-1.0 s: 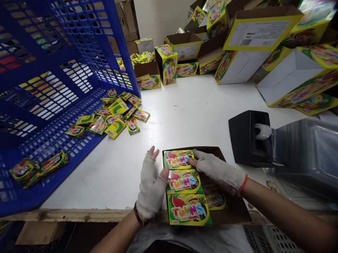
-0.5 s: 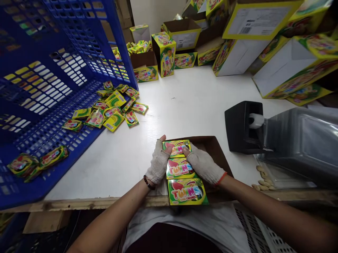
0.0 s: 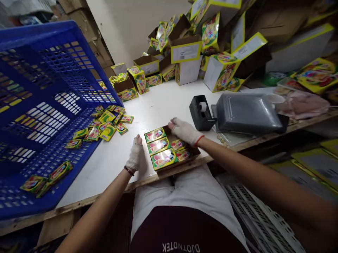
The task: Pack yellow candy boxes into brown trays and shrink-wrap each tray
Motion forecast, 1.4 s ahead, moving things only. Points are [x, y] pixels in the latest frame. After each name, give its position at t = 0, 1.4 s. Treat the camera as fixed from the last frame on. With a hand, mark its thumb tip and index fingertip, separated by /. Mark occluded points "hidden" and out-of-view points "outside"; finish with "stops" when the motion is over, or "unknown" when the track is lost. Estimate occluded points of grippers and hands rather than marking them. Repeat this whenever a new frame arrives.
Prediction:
brown cardboard tray: [170, 148] [174, 139]
right hand: [169, 125]/[170, 127] [203, 147]/[205, 150]

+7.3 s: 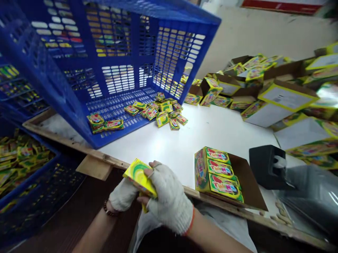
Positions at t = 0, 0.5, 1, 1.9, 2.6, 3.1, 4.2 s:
brown cardboard tray: [230, 179] [230, 179] [233, 176] [226, 178] [226, 178] [231, 181] [222, 177]
yellow candy box: [141, 176] [274, 166] [241, 164] [226, 165] stops
yellow candy box: hidden [161, 151] [159, 147] [159, 147] [159, 147] [159, 147] [161, 142]
right hand: [143, 197]/[145, 171] [274, 166]/[272, 163] [252, 163]/[247, 161] [242, 164]/[235, 166] [232, 165]/[227, 164] [247, 167]/[235, 165] [244, 176]/[249, 167]

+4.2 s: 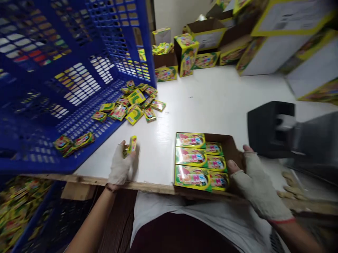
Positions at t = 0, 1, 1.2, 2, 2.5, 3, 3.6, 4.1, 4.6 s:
yellow candy box: [132, 145] [198, 176] [212, 182] [223, 183] stops
yellow candy box: [149, 115] [149, 115] [149, 115] [151, 112] [225, 135] hidden hidden hidden hidden
yellow candy box: hidden hidden hidden hidden hidden hidden [157, 114] [228, 136] [210, 149]
yellow candy box: [134, 115] [134, 115] [134, 115] [134, 115] [134, 115] [135, 112] [143, 115] stops
left hand: [135, 148]/[128, 139] [204, 191]/[208, 174] [204, 191]/[208, 174] [157, 115]/[149, 111] [209, 160]/[202, 130] [145, 120]/[135, 109] [157, 119]/[157, 115] [206, 147]/[201, 133] [198, 155]/[195, 138]

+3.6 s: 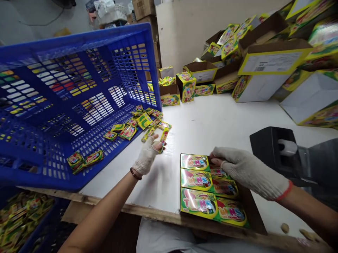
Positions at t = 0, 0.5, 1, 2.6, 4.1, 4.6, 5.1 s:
yellow candy box: [162, 137] [228, 160] [214, 173] [221, 172] hidden hidden hidden
yellow candy box: [148, 135] [148, 135] [148, 135] [247, 207] [233, 213] stops
yellow candy box: [128, 132] [128, 132] [128, 132] [128, 132] [203, 161] [217, 170] hidden
left hand: [162, 142]/[162, 137] [207, 170]/[202, 156] [202, 179]/[197, 161] [212, 199]/[208, 171] [190, 168]/[202, 152] [111, 156]/[108, 151] unknown
right hand: [213, 161]/[209, 163] [237, 159]/[222, 152] [214, 168]/[213, 166] [246, 201]/[242, 202] [207, 156]/[203, 154] [227, 177]/[223, 178] [227, 180]/[220, 178]

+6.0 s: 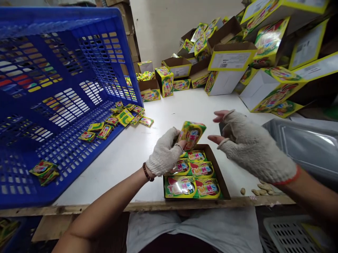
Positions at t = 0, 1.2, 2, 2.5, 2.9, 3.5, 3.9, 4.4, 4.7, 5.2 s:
yellow candy box: [146, 122] [149, 119] [198, 141] [202, 190] hidden hidden hidden hidden hidden hidden
yellow candy box: [136, 120] [136, 120] [136, 120] [136, 120] [138, 118] [195, 132] [197, 166] hidden hidden hidden
yellow candy box: hidden hidden [126, 116] [126, 116] [126, 116] [126, 116] [133, 121] [158, 130] [162, 131] [200, 137]
left hand: [190, 142]/[185, 141] [153, 125]/[153, 120] [186, 135]/[182, 131] [132, 123]/[128, 118] [144, 129]/[142, 125] [191, 143]/[185, 122] [138, 127]/[133, 123] [157, 128]/[152, 123] [168, 135]/[164, 125] [179, 129]/[175, 121]
right hand: [207, 137]/[203, 128] [203, 164]/[191, 159] [199, 146]/[190, 138] [202, 179]/[199, 181] [200, 177]/[192, 173] [198, 133]/[190, 127] [204, 163]/[201, 167] [195, 155]/[190, 155] [202, 152]/[195, 150] [199, 132]/[196, 133]

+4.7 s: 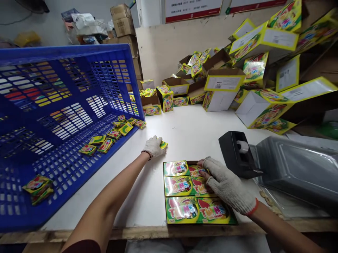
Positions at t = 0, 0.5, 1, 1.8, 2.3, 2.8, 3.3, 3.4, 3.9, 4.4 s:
yellow candy box: [163, 145] [201, 155] [194, 169] [198, 170] [198, 170] [198, 170] hidden hidden hidden hidden
yellow candy box: [106, 145] [106, 145] [109, 143] [167, 152] [211, 206] stops
yellow candy box: [88, 149] [88, 149] [88, 149] [88, 149] [88, 149] [104, 152] [188, 173] [201, 181] [205, 170] [193, 182]
left hand: [168, 150]/[165, 140] [181, 146]/[177, 137] [114, 143]/[100, 138] [166, 158]/[162, 138] [132, 143]/[123, 133] [115, 149]/[103, 145] [198, 195]/[190, 149] [208, 202]/[200, 150] [188, 166]/[176, 136] [131, 135]/[128, 130]
right hand: [204, 170]/[197, 167] [200, 149]/[197, 150] [200, 170]/[193, 164] [200, 170]/[193, 163] [212, 188]/[216, 199] [209, 201]/[204, 190] [211, 176]/[202, 162] [210, 167]/[201, 152] [213, 168]/[199, 162] [196, 185]/[187, 173]

